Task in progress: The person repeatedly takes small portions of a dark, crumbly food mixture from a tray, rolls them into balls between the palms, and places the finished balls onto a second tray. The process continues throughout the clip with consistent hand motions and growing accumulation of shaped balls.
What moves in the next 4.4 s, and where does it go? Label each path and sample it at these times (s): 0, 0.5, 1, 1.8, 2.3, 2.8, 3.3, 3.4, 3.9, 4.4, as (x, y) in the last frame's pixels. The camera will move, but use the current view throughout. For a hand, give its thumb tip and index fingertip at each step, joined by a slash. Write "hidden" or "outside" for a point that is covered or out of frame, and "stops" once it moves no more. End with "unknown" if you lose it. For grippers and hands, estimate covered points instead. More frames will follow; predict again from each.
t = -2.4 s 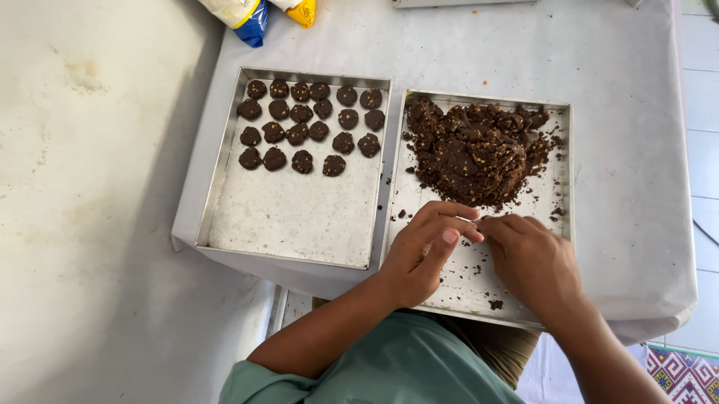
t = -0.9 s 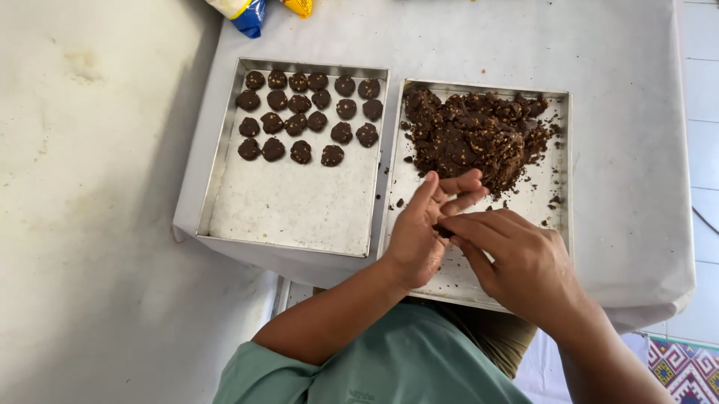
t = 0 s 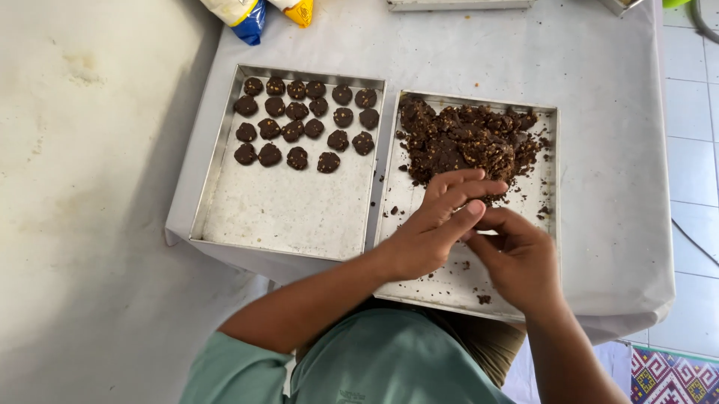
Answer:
chocolate nut dough piece: (470, 227) (488, 220) (474, 230) (483, 226) (463, 225) (412, 226) (414, 223) (416, 218) (411, 225) (404, 225)
left hand: (480, 205)/(496, 182) (476, 233)/(468, 177) (461, 243)/(469, 212) (468, 230)/(468, 213) (400, 180)/(440, 175) (392, 170)/(432, 184) (392, 171)/(434, 190) (390, 170)/(435, 185) (387, 170)/(435, 178) (374, 175)/(412, 179)
right hand: (462, 234)/(465, 219) (494, 229)/(487, 197) (481, 242)/(476, 209) (482, 229)/(482, 211) (469, 234)/(465, 214) (422, 240)/(409, 209) (415, 231)/(412, 213) (418, 227)/(413, 209) (427, 219)/(411, 213) (424, 223)/(411, 221)

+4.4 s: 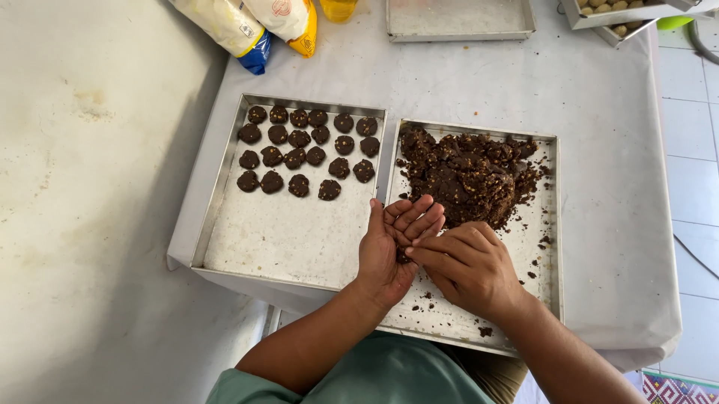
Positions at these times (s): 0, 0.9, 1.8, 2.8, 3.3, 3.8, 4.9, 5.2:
chocolate nut dough piece: (402, 255) hidden hidden (442, 267) (416, 234) hidden (433, 246) (415, 245)
left hand: (373, 202)/(410, 207) (375, 201)/(419, 216) (388, 198)/(445, 206) (414, 202)/(478, 209) (380, 186)/(447, 177) (395, 173)/(470, 155) (390, 178)/(458, 173) (371, 184)/(436, 170)
right hand: (422, 254)/(409, 253) (411, 284)/(391, 258) (414, 316)/(416, 248) (442, 275)/(449, 258) (414, 303)/(412, 250) (428, 303)/(431, 235) (440, 253)/(446, 240) (419, 281)/(419, 243)

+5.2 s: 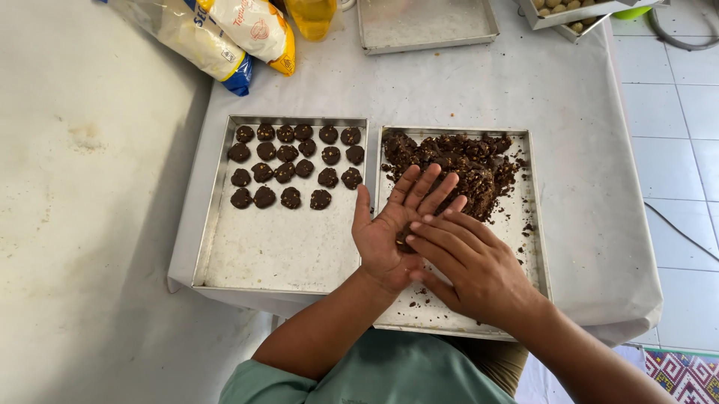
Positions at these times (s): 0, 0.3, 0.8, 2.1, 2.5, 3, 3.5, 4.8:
chocolate nut dough piece: (404, 241) (410, 236) (418, 227) (427, 237) (413, 225) (407, 227) (413, 230) (419, 220)
left hand: (359, 188)/(418, 169) (360, 186)/(426, 166) (346, 175)/(418, 136) (365, 176)/(439, 142) (339, 177)/(404, 130) (333, 191)/(390, 133) (344, 195)/(399, 143) (358, 181)/(423, 147)
right hand: (410, 274)/(407, 239) (413, 304)/(405, 238) (425, 255)/(439, 206) (412, 253)/(419, 223) (441, 263)/(507, 191) (400, 239)/(406, 209) (409, 235)/(406, 214) (422, 248)/(431, 218)

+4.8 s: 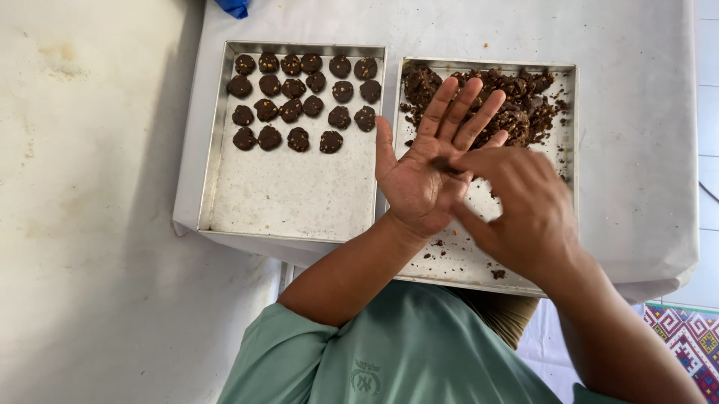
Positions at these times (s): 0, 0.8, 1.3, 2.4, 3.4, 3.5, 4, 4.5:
chocolate nut dough piece: (446, 166) (452, 179) (450, 180) (355, 145) stops
left hand: (375, 119)/(454, 80) (433, 114)/(474, 105) (442, 190)/(443, 157) (363, 155)/(359, 131) (478, 243)/(478, 233) (477, 244)/(475, 234) stops
right hand: (447, 197)/(460, 164) (458, 197)/(453, 161) (463, 195)/(458, 168) (489, 182)/(492, 152) (505, 161)/(508, 156) (504, 165)/(511, 165) (522, 160)/(517, 151) (515, 161)/(514, 144)

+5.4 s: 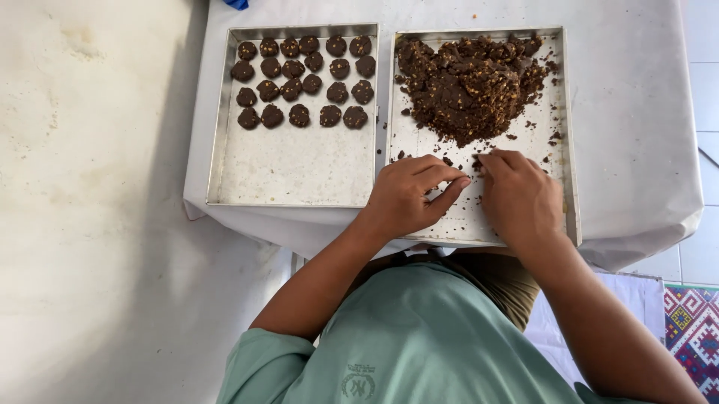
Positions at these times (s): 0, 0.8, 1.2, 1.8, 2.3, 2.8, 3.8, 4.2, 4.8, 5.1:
chocolate nut dough piece: (479, 164) hidden hidden hidden hidden (506, 143) hidden hidden (466, 140) (521, 116)
left hand: (464, 181)/(464, 179) (380, 200)/(406, 176) (376, 199)/(406, 178) (390, 196)/(414, 181) (391, 193)/(414, 177) (389, 184)/(409, 170) (391, 183)/(413, 169) (397, 173)/(424, 159) (400, 117)/(442, 126) (398, 94)/(440, 108)
right hand: (490, 170)/(486, 160) (422, 183)/(419, 171) (439, 174)/(426, 172) (410, 128)/(402, 121) (445, 174)/(432, 173) (513, 143)/(496, 136) (501, 182)/(484, 165) (459, 155)/(441, 149) (464, 141)/(455, 136) (522, 97)/(502, 102)

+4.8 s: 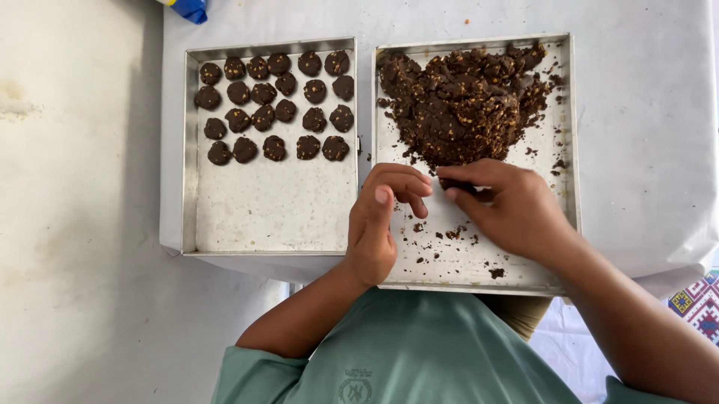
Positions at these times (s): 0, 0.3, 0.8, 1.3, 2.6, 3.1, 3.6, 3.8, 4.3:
chocolate nut dough piece: (458, 186) (520, 160) (527, 165) (427, 209) hidden hidden (386, 229) (391, 224) (405, 213)
left hand: (378, 191)/(427, 195) (376, 154)/(425, 167) (395, 154)/(442, 170) (396, 141)/(453, 149) (388, 147)/(439, 158) (356, 158)/(419, 158) (333, 165)/(403, 124) (343, 162)/(431, 123) (355, 149)/(428, 122)
right hand: (456, 188)/(446, 180) (522, 138)/(499, 143) (536, 118)/(533, 165) (426, 215)/(412, 176) (430, 248)/(415, 210) (411, 281)/(402, 217) (407, 312)/(393, 240) (402, 300)/(391, 229) (422, 270)/(417, 187)

